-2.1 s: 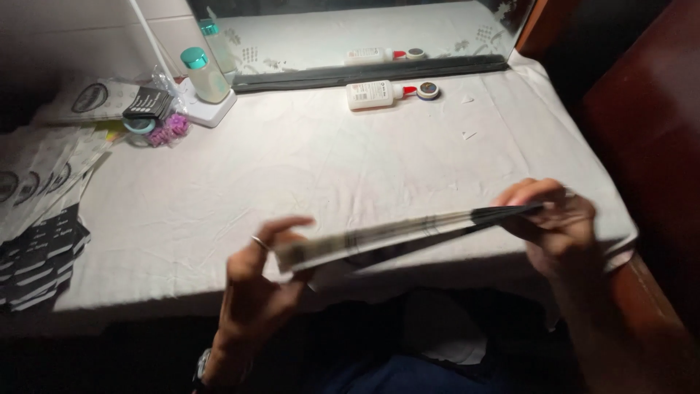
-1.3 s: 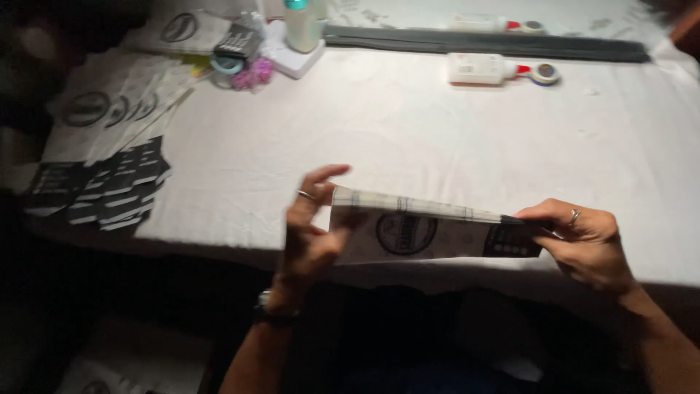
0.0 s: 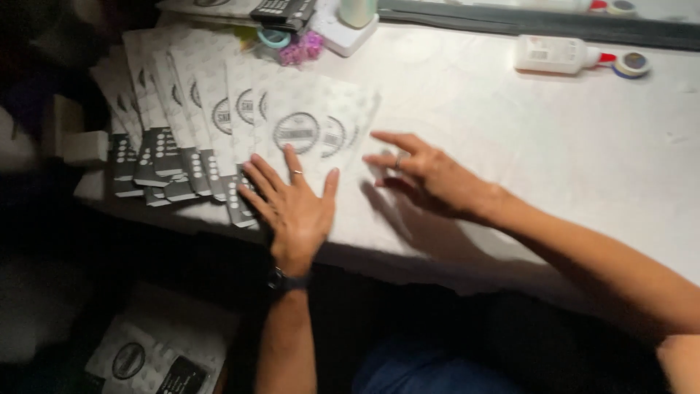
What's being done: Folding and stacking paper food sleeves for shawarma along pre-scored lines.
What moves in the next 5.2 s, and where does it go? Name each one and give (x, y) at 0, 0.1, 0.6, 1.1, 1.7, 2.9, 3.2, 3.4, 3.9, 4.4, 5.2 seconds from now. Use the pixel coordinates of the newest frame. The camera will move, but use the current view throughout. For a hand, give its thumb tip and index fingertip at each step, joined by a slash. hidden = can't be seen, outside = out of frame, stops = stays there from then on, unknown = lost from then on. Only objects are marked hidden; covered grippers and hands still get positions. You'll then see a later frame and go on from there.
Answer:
printed paper shawarma sleeve: (293, 155) (341, 165) (534, 176) (631, 168) (640, 175) (657, 188) (651, 188) (654, 192) outside outside outside
printed paper shawarma sleeve: (336, 148) (383, 154) (586, 157) (538, 161) (548, 163) (559, 164) (559, 164) (559, 164) (600, 176) (675, 191) (665, 191)
printed paper shawarma sleeve: hidden hidden (474, 157) (479, 158) (485, 164) (468, 170) stops
left hand: (335, 171)/(285, 149) (373, 180)/(335, 154) (519, 208)/(519, 172) (520, 208)/(522, 166) (566, 209)/(542, 159) (636, 281)/(628, 280) (614, 277)/(627, 277) (605, 282)/(627, 278) (559, 260)/(603, 237) (646, 292)/(649, 276) (626, 281)/(640, 276)
right hand: (382, 183)/(367, 159) (398, 206)/(383, 180) (570, 210)/(577, 184) (618, 252)/(618, 230) (620, 280)/(625, 262) (655, 284)/(665, 285) (666, 283)/(674, 280) (659, 278)/(661, 266) outside outside (671, 287)/(679, 285)

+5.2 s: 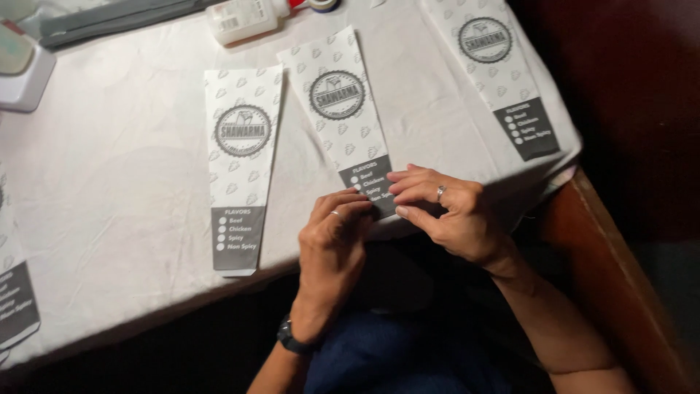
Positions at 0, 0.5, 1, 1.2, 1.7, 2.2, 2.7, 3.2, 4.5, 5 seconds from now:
printed paper shawarma sleeve: (347, 123) (414, 96) (477, 77) (472, 80) stops
printed paper shawarma sleeve: (241, 164) (241, 164) (241, 164) (241, 164) (240, 166) (315, 137) (316, 136) (317, 134) (423, 98) (424, 95)
left hand: (368, 215)/(371, 207) (429, 200)/(437, 164) (492, 170)/(492, 141) (504, 170)/(497, 142) (254, 242)/(250, 208) (331, 218)/(327, 206) (341, 235)/(337, 233) (332, 230)/(333, 225) (441, 194)/(449, 163) (452, 205)/(447, 157)
right hand: (391, 207)/(393, 203) (532, 146)/(534, 128) (537, 146)/(541, 129) (537, 145)/(544, 128) (508, 168)/(509, 157) (341, 244)/(339, 227) (345, 236)/(349, 230) (352, 226)/(361, 225) (490, 165)/(491, 149) (498, 163)/(492, 148)

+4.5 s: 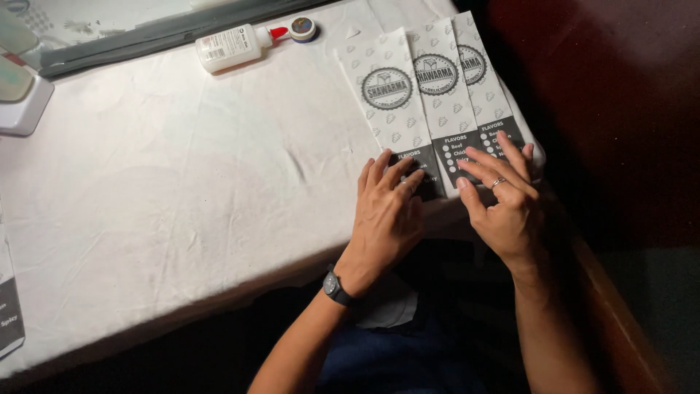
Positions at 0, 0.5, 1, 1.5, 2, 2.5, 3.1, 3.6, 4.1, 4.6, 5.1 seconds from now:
printed paper shawarma sleeve: outside outside outside (251, 181) (272, 159) (283, 159) (292, 153) (348, 133) stops
printed paper shawarma sleeve: hidden outside outside (191, 194) (191, 184) (191, 184) (191, 184) (191, 184) (191, 184) (203, 180) (277, 154)
printed paper shawarma sleeve: hidden hidden hidden (128, 221) (143, 212) stops
left hand: (415, 205)/(421, 176) (426, 215)/(416, 170) outside (235, 216)/(186, 194) (281, 239)/(278, 221) (317, 248)/(312, 242) (315, 245)/(319, 217) (372, 224)/(377, 194) (341, 229)/(329, 207) (245, 230)/(233, 204) (317, 218)/(302, 195)

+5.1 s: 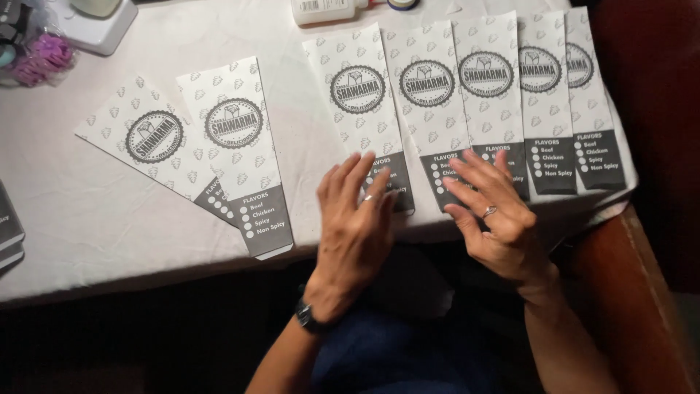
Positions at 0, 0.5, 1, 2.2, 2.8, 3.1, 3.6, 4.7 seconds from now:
printed paper shawarma sleeve: (366, 119) (374, 125) (376, 125) stops
printed paper shawarma sleeve: (244, 154) (244, 154) (244, 154) (239, 154) (323, 138) (323, 140) (323, 140) (327, 137)
printed paper shawarma sleeve: (178, 161) (178, 161) (178, 161) (178, 161) (178, 161) (178, 161) (178, 161) (275, 144)
left hand: (399, 194)/(389, 167) (392, 226)/(386, 218) (378, 216)/(379, 214) (284, 218)/(284, 187) (360, 215)/(353, 193) (363, 242)/(352, 230) (343, 226)/(343, 224) (311, 225)/(313, 198)
right hand: (441, 204)/(438, 181) (396, 224)/(398, 215) (405, 211)/(408, 212) (399, 214)/(398, 200) (400, 215)/(396, 200) (362, 235)/(363, 227) (364, 222)/(369, 221) (365, 226)/(352, 215)

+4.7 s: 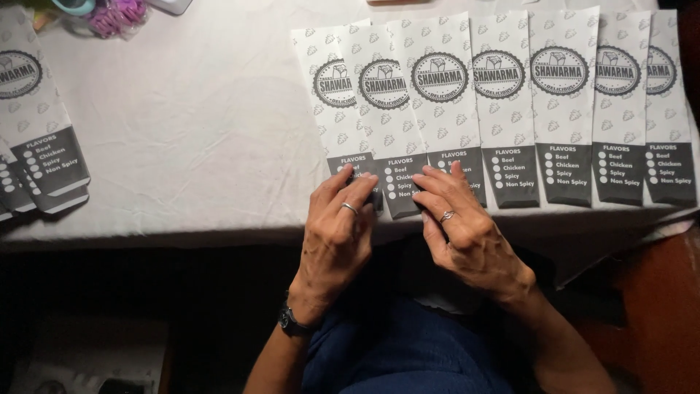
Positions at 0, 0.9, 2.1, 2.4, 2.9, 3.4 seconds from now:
printed paper shawarma sleeve: hidden hidden (238, 132) (295, 119) (293, 119) (298, 125)
printed paper shawarma sleeve: hidden hidden (167, 162) (196, 152) (162, 149) (162, 149)
printed paper shawarma sleeve: hidden hidden (135, 164) (151, 160) stops
left hand: (367, 203)/(375, 176) (358, 221)/(356, 215) (265, 209)/(241, 176) (325, 192)/(300, 160) (321, 233)/(296, 202) (299, 227)/(274, 201)
right hand: (422, 211)/(411, 197) (369, 218)/(372, 215) (379, 221)/(358, 206) (381, 223)/(360, 206) (319, 226)/(313, 209) (314, 225)/(318, 215)

